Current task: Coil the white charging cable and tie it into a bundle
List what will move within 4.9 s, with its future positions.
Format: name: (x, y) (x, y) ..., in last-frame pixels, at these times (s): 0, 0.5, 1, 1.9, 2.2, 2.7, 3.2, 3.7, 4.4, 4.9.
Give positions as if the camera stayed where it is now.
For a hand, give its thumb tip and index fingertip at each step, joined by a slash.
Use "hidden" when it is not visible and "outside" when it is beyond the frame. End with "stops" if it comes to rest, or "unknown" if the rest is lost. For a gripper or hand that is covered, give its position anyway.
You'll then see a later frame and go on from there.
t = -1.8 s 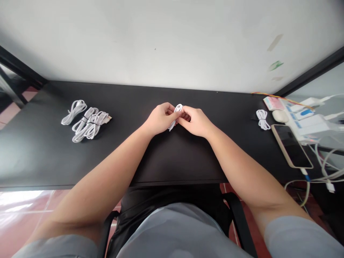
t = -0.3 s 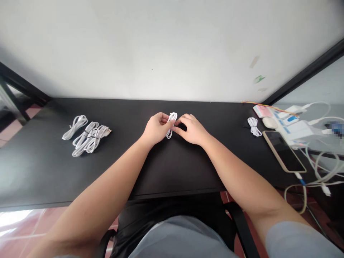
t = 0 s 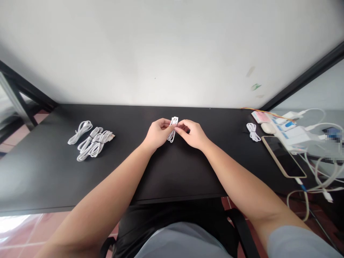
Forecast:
right hand: (175, 129)/(177, 130) (177, 128)/(178, 131) (175, 132)/(174, 133) (174, 129)/(180, 121) (174, 129)/(176, 121) (175, 128)/(177, 121) (176, 125)/(177, 122) (172, 132)/(174, 125) stops

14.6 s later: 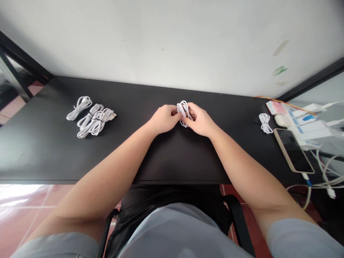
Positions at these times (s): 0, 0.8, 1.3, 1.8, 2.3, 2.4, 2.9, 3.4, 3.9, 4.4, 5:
white charging cable: (184, 113) (184, 113) (184, 113) (184, 113) (184, 111) (184, 111) (186, 108) (186, 108) (192, 104) (187, 104) (189, 102)
left hand: (183, 114)/(182, 119) (183, 114)/(180, 120) (182, 115)/(180, 120) (182, 115)/(180, 120) (181, 113)/(179, 118) (181, 113)/(180, 117) (186, 112)/(181, 116) (185, 109)/(182, 113) (187, 110)/(182, 108) (188, 109)/(184, 111) (190, 111)/(185, 110)
right hand: (181, 119)/(180, 111) (180, 119)/(179, 111) (180, 119)/(179, 111) (180, 119)/(179, 111) (182, 116)/(179, 109) (183, 114)/(180, 110) (184, 110)/(181, 107) (184, 112)/(182, 107) (190, 102)/(188, 103) (186, 106)/(183, 105) (189, 104)/(188, 101)

